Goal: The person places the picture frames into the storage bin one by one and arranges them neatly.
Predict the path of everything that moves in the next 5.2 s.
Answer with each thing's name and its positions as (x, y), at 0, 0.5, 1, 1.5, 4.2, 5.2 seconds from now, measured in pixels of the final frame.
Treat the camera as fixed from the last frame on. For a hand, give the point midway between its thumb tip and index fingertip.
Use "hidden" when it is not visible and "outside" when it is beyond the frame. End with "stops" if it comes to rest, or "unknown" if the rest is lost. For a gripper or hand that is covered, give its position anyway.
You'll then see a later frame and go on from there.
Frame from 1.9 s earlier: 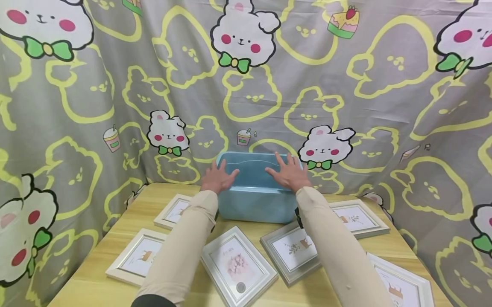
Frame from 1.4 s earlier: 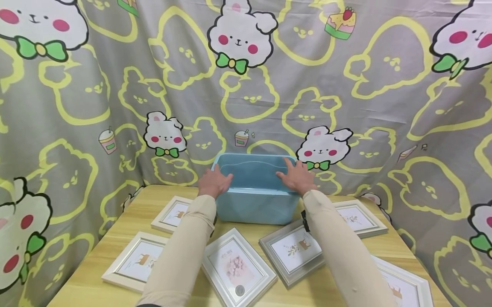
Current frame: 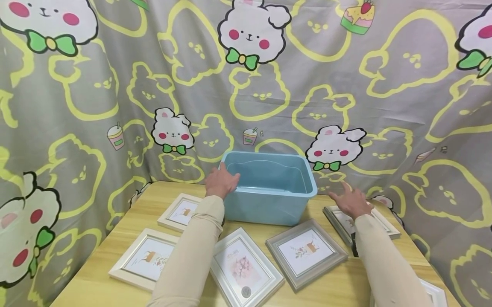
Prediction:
right hand: (338, 187) (346, 197) (349, 205) (352, 210) (378, 217) (383, 210)

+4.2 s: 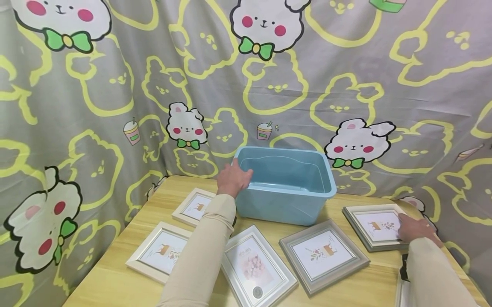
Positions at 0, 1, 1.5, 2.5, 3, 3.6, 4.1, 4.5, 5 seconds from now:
right hand: (406, 221) (413, 214) (421, 215) (414, 209) (408, 209) (410, 208) (410, 206) (408, 202) (404, 199)

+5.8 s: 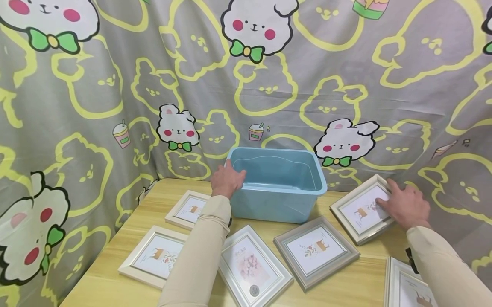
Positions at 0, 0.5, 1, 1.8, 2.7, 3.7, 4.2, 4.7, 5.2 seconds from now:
stacked cream and gray picture frames: (365, 210) (364, 209) (363, 208) (361, 208) (358, 207) stops
right hand: (385, 192) (382, 190) (381, 189) (377, 188) (372, 187) (366, 184) (366, 180) (367, 179) (362, 179)

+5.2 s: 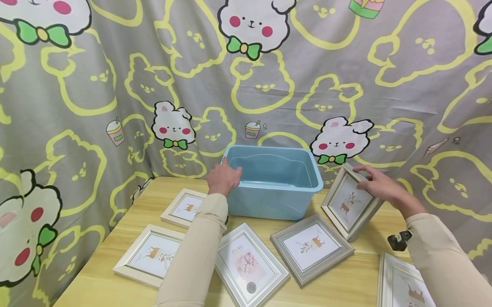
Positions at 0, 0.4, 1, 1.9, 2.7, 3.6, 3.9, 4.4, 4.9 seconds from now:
stacked cream and gray picture frames: (351, 203) (348, 203) (348, 202) (347, 195) (347, 182) (345, 174) (344, 172) (342, 168) (345, 163)
right hand: (357, 177) (353, 176) (353, 175) (353, 167) (354, 152) (356, 145) (355, 143) (356, 138) (358, 133)

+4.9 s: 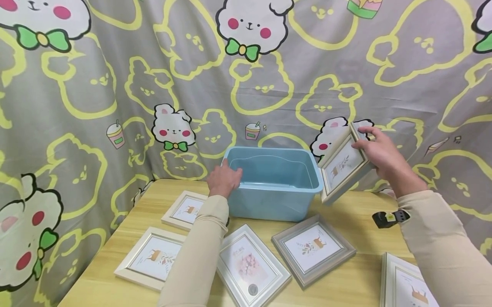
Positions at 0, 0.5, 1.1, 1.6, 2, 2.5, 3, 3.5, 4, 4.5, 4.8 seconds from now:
stacked cream and gray picture frames: (345, 163) (347, 159) (348, 153) (345, 148) (341, 147) (334, 146) (329, 147) (325, 147) (320, 150) (317, 155) (315, 158)
right hand: (358, 133) (361, 126) (362, 118) (358, 114) (354, 113) (348, 111) (340, 116) (337, 116) (332, 122) (328, 129) (326, 135)

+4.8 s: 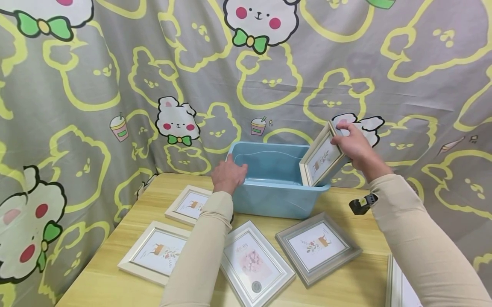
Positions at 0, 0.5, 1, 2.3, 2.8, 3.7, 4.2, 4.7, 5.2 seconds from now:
stacked cream and gray picture frames: (324, 156) (321, 159) (320, 162) (315, 167) (313, 168) (312, 171) (310, 172) stops
right hand: (336, 132) (332, 135) (330, 139) (325, 148) (324, 150) (322, 153) (320, 155) stops

